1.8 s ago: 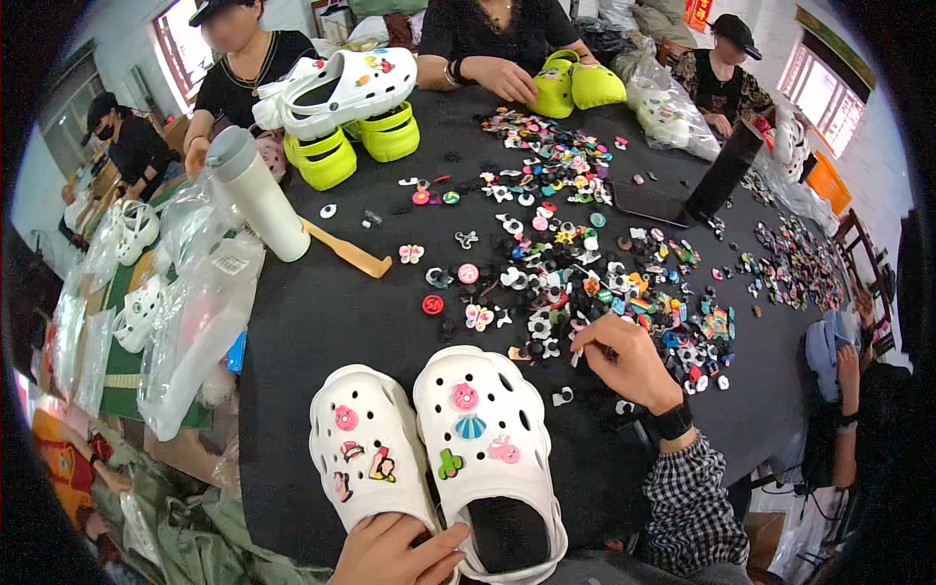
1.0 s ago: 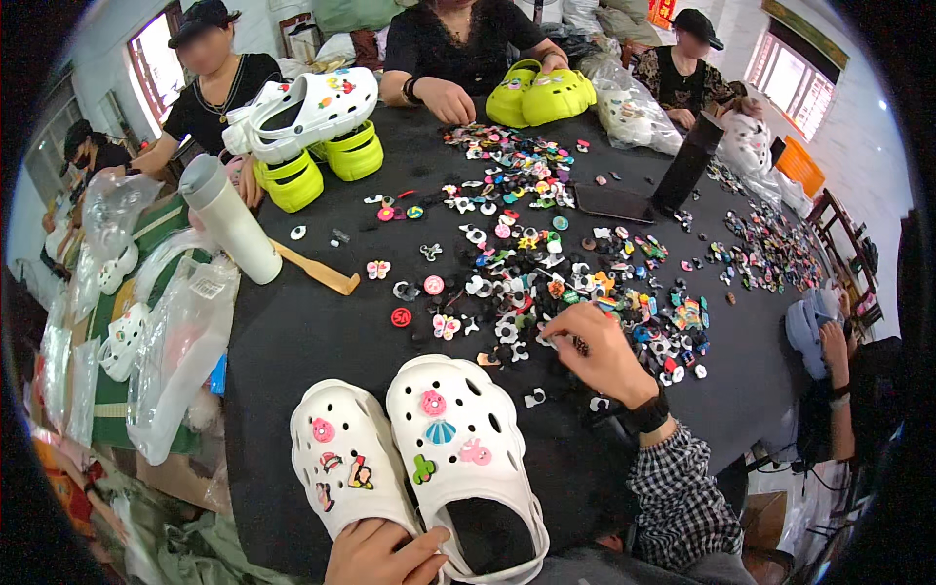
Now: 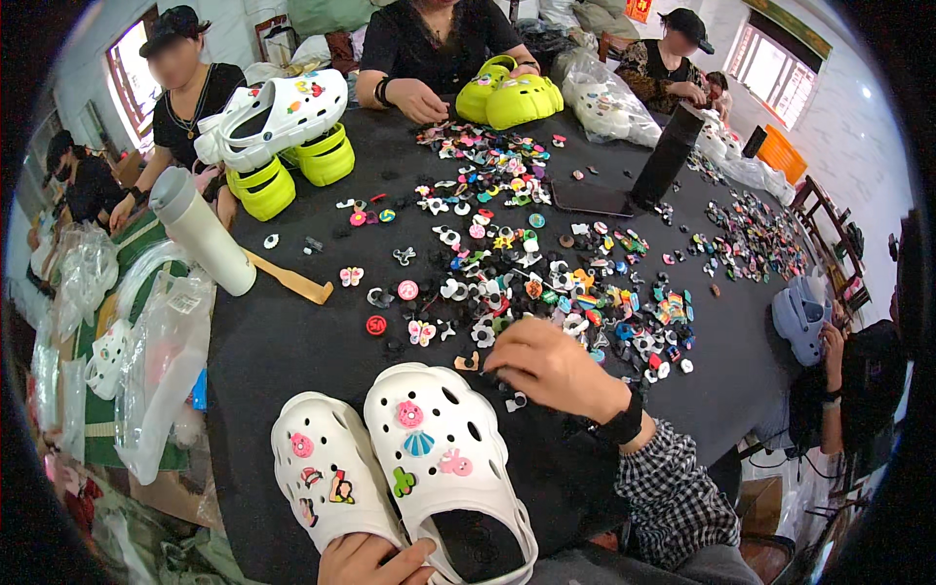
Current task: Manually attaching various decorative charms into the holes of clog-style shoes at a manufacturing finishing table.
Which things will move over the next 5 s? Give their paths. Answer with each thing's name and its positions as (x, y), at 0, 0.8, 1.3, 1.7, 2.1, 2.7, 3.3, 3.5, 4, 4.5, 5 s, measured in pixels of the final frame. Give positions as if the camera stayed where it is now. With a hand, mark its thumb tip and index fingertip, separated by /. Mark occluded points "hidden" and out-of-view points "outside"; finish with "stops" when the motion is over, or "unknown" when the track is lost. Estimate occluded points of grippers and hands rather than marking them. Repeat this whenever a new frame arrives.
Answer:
green, yellow and blue charm: hidden (509, 357) (505, 386) (458, 422) (456, 430) (461, 435) (465, 438) (465, 438) (470, 436) (462, 444) (468, 438)
left hand: (431, 568)/(429, 544) (430, 569)/(428, 545) (432, 567)/(430, 544) (434, 570)/(432, 543) (437, 569)/(433, 543) (439, 570)/(433, 543) stops
right hand: (506, 368)/(500, 358) (517, 370)/(505, 346) (508, 390)/(500, 376) (463, 421)/(449, 408) (460, 427)/(450, 411) (463, 432)/(453, 413) (465, 439)/(460, 420) (467, 440)/(466, 423) (470, 439)/(410, 347) (461, 447)/(411, 363) (467, 444)/(417, 360)

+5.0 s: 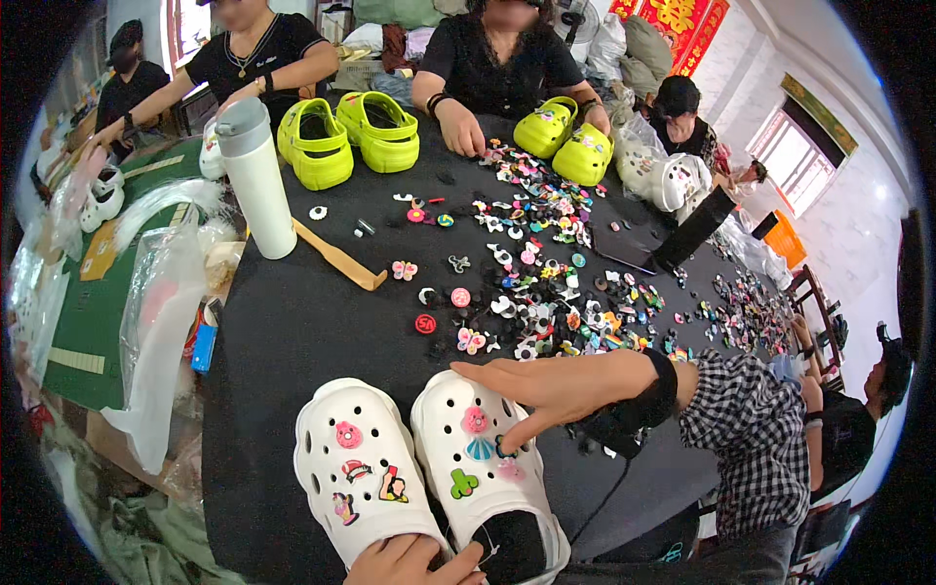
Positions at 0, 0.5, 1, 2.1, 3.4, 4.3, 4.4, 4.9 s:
left hand: (477, 575)/(480, 546) (478, 574)/(480, 549) (479, 577)/(478, 548) (474, 577)/(473, 548) outside outside outside outside
right hand: (506, 451)/(462, 365) (511, 451)/(463, 363) (492, 457)/(449, 366) (507, 444)/(505, 399) (564, 389)/(549, 366) (648, 289)/(629, 272) (639, 282)/(623, 264) (579, 285)/(572, 269)

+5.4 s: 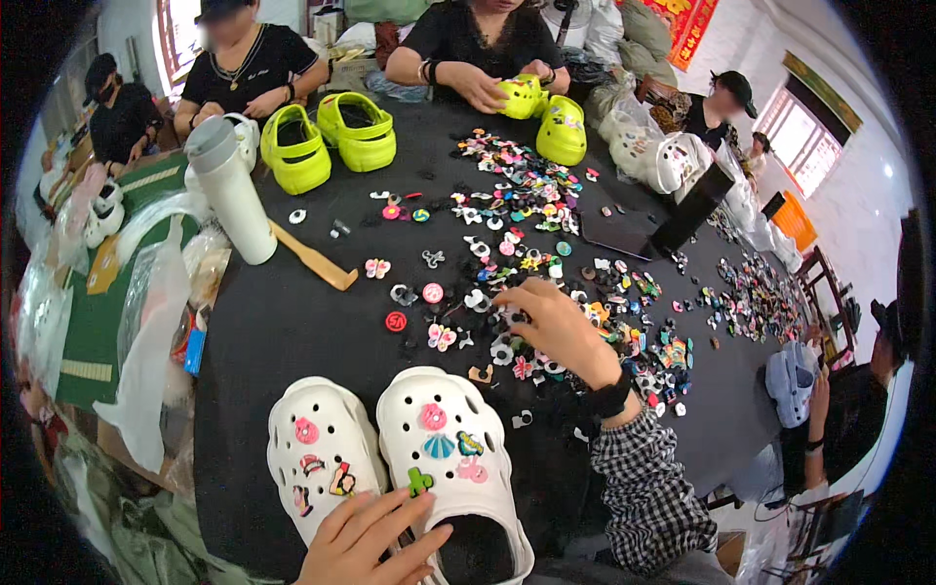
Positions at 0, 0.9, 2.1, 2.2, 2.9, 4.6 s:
teal charm: hidden hidden (580, 268) (584, 267) (560, 281) hidden
right hand: (515, 325)/(504, 300) (526, 302)/(523, 290) (579, 281)/(569, 262) (584, 279)/(575, 259) (567, 285)/(555, 273) (482, 334)/(484, 313)

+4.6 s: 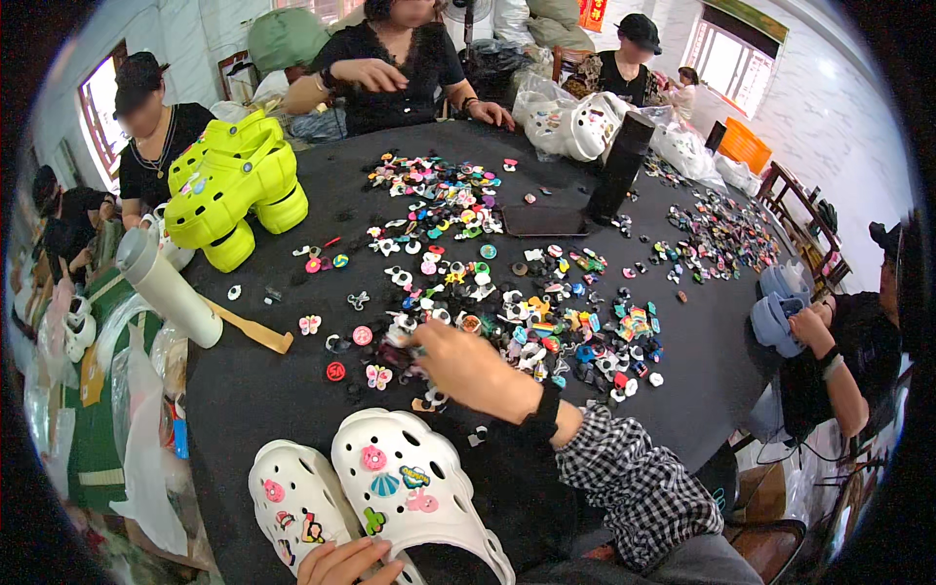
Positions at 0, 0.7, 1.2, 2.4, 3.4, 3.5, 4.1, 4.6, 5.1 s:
teal charm: hidden hidden (579, 307) hidden hidden hidden hidden (553, 334) hidden
left hand: outside/(395, 564) outside/(390, 564) outside/(393, 566) outside/(392, 568) outside/(397, 566) outside/(395, 566) outside/(382, 573) outside outside
right hand: (424, 361)/(419, 340) (429, 397)/(414, 384) (562, 311)/(555, 304) (520, 356)/(498, 343) (523, 358)/(503, 346) (517, 370)/(507, 368) (553, 334)/(533, 323) (555, 337)/(545, 329) (525, 372)/(514, 367)

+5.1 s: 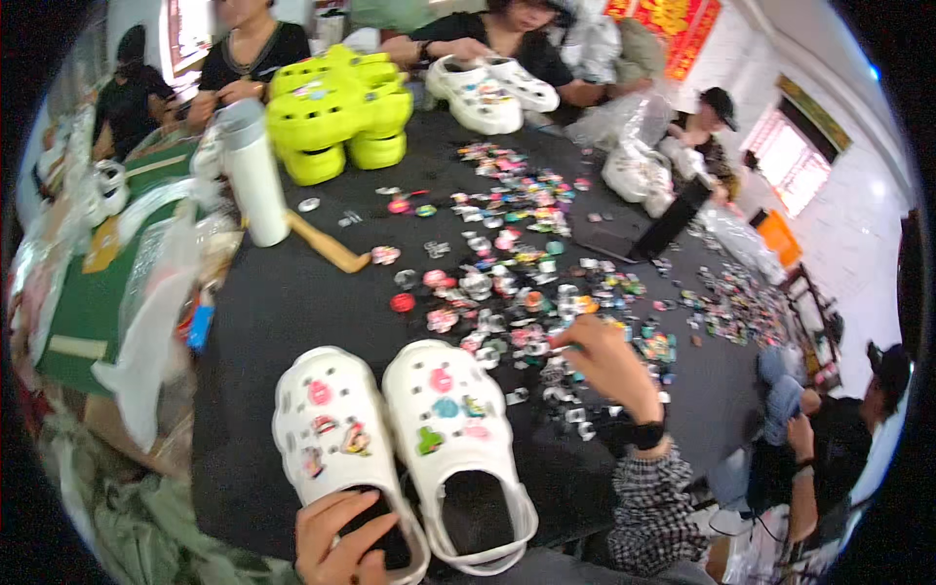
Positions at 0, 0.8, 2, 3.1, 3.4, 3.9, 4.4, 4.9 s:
teal charm: hidden hidden (563, 340) (545, 344) (547, 345) (598, 339) (551, 352) (587, 342)
left hand: (385, 553)/(388, 518) (368, 550)/(377, 517) (356, 548)/(368, 515) (336, 541)/(345, 510) (336, 540)/(345, 511) (347, 545)/(357, 514) (347, 548)/(360, 515) (352, 551)/(368, 518)
right hand: (570, 353)/(562, 347) (553, 349)/(554, 347) (572, 342)/(557, 321) (533, 351)/(538, 339) (537, 351)/(541, 341) (593, 343)/(589, 331) (553, 393)/(550, 367) (591, 363)/(587, 341)

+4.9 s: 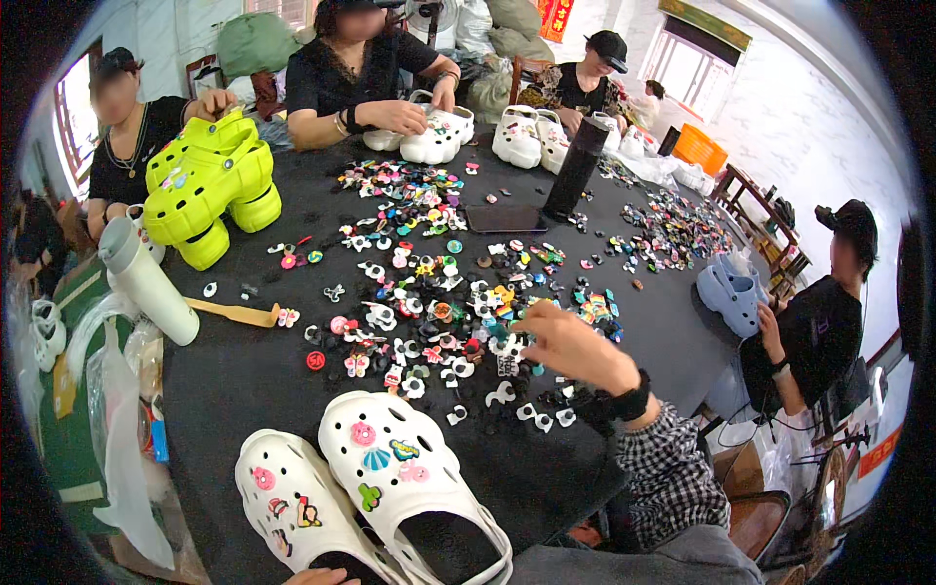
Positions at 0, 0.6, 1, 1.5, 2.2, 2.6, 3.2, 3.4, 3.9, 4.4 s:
teal charm: (513, 332) (587, 162) (491, 214) (247, 483) (266, 494) (269, 494) (269, 493) (268, 495) (273, 491) (264, 478)
white clog with cartoon charms: (297, 507) (297, 507) (297, 507) (304, 530) (303, 528) (305, 529) (305, 527) (304, 526) (316, 526) (293, 528)
left hand: outside/(350, 580) outside/(355, 578) outside/(361, 579) outside/(361, 580) outside/(362, 577) outside/(363, 577) outside/(365, 576) outside/(365, 576) outside outside
right hand: (526, 351)/(514, 330) (593, 175)/(563, 158) (500, 226)/(476, 222) (253, 490)/(243, 483) (259, 490)/(255, 480) (259, 490)/(258, 477) (257, 485)/(253, 473) (259, 491)/(257, 480) (268, 490)/(271, 475) (260, 476)/(262, 457)

